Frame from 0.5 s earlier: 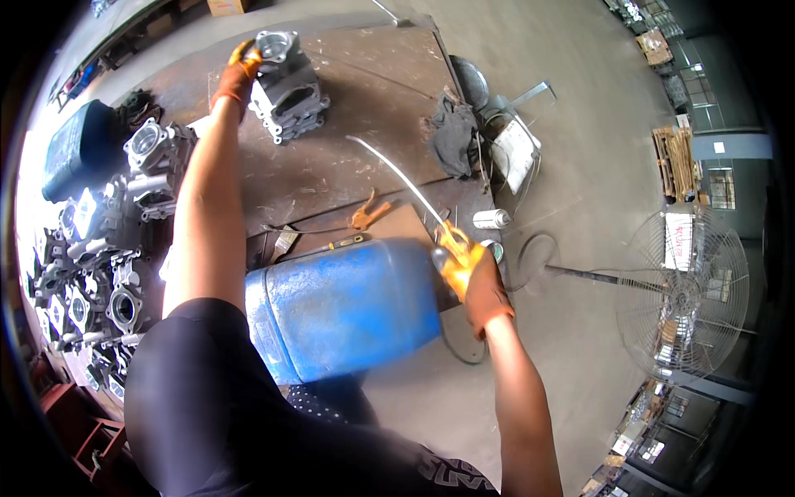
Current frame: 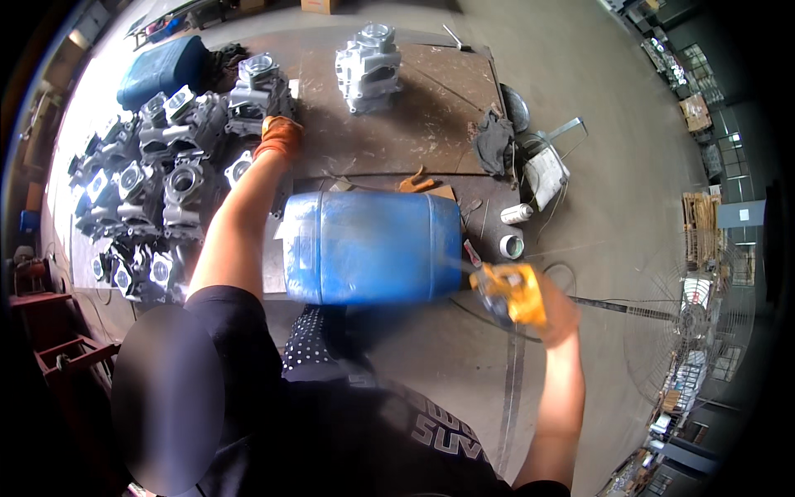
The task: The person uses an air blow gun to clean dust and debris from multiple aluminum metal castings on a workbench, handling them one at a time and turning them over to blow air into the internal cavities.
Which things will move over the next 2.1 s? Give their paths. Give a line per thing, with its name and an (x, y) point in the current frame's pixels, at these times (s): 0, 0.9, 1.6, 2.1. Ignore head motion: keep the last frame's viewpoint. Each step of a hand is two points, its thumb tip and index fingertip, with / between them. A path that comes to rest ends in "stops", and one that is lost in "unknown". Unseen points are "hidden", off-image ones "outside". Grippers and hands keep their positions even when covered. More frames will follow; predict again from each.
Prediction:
yellow air blow gun with hose: (494, 281) (472, 391) (318, 91) (332, 170)
left hand: (289, 146)/(287, 144) (455, 398)/(472, 403) (342, 106)/(335, 106) (361, 228)/(354, 196)
right hand: (498, 292)/(483, 273) (614, 399)/(610, 389) (446, 434)/(441, 428) (315, 487)/(316, 482)

